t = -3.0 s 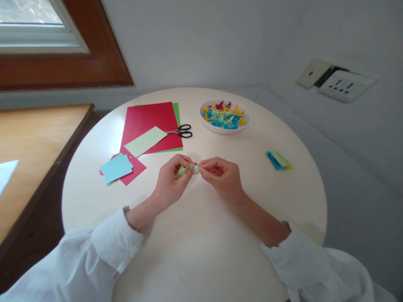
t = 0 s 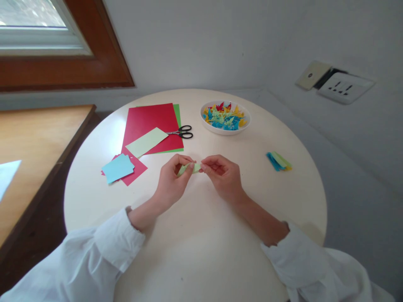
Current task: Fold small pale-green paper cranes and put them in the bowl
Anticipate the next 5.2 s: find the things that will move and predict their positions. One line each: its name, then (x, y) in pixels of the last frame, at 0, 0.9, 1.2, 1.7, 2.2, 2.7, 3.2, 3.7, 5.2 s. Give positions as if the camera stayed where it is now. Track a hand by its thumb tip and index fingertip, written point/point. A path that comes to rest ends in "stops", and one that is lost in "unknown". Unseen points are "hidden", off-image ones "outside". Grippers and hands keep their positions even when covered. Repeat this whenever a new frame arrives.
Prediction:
pale-green paper crane: (191, 169) (195, 163) (197, 165) (195, 163) (195, 165) (194, 165) (194, 164) (193, 163) (196, 160)
left hand: (195, 163)/(191, 168) (200, 164)/(200, 163) (193, 165)/(194, 165) (194, 166)/(190, 164) (194, 169)/(192, 160) stops
right hand: (200, 165)/(202, 164) (202, 163)/(202, 157) (202, 164)/(201, 159) (199, 165)/(197, 165) (200, 168)/(193, 167) (199, 168)/(191, 166) (199, 168)/(189, 165) (201, 168)/(189, 165) (200, 163)/(202, 165)

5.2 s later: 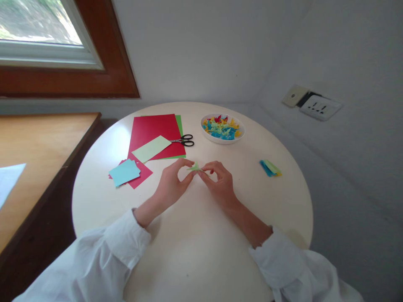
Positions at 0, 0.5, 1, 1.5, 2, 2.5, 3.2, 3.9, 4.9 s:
pale-green paper crane: (195, 168) (197, 167) (196, 167) (197, 169) (200, 173) (203, 172) (206, 174) stops
left hand: (193, 172)/(193, 167) (194, 170)/(195, 170) (192, 169)/(193, 172) (186, 171)/(195, 167) (192, 172)/(196, 171) (194, 173)/(197, 176) (195, 174)/(197, 179) (199, 174)/(198, 178) (197, 179)/(197, 177)

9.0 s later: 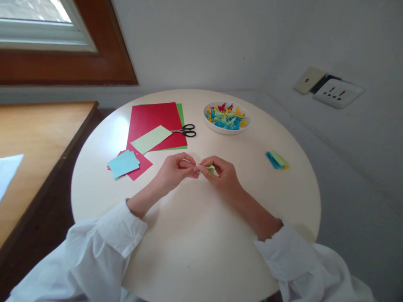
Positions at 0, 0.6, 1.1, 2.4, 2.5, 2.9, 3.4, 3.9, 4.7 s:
pale-green paper crane: (205, 169) (203, 166) (202, 162) (199, 158) (199, 158) (198, 159) (198, 159) (198, 161) (192, 163)
left hand: (202, 170)/(196, 167) (201, 165)/(194, 163) (198, 163)/(193, 163) (195, 161)/(194, 159) (196, 162)/(192, 158) (195, 163)/(196, 165) (191, 164)/(194, 169) (190, 166)/(194, 170) (197, 165)/(195, 157)

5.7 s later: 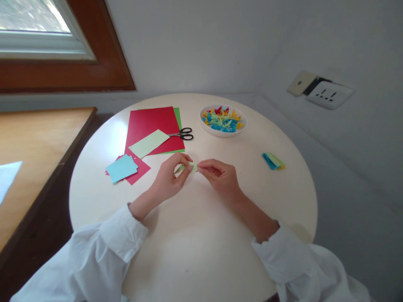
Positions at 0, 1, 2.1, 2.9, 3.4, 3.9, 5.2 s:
left hand: (192, 166)/(189, 169) (193, 168)/(188, 170) (192, 169)/(187, 172) (191, 170)/(189, 168) (189, 167)/(188, 166) (190, 167)/(188, 165) (191, 170)/(196, 163)

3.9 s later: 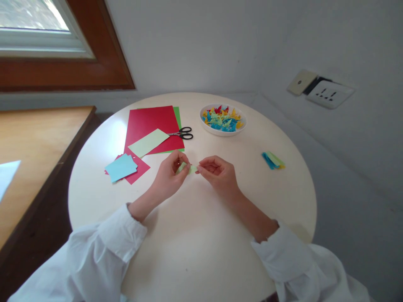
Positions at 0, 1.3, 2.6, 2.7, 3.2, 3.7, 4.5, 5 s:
pale-green paper crane: (189, 169) (193, 167) (195, 167) (196, 166) (195, 166) (193, 165) (193, 161) (200, 164)
left hand: (190, 166)/(187, 165) (190, 170)/(195, 163) (195, 171)/(191, 164) (194, 169)/(190, 163) (196, 169)/(191, 163) (194, 168)/(192, 161) (194, 167)/(189, 159) (193, 174)/(195, 163)
right hand: (196, 168)/(201, 165) (196, 168)/(202, 164) (196, 169)/(197, 167) (195, 169)/(196, 168) (199, 169)/(193, 171) (198, 167)/(189, 170) (204, 166)/(191, 161) (197, 166)/(209, 149)

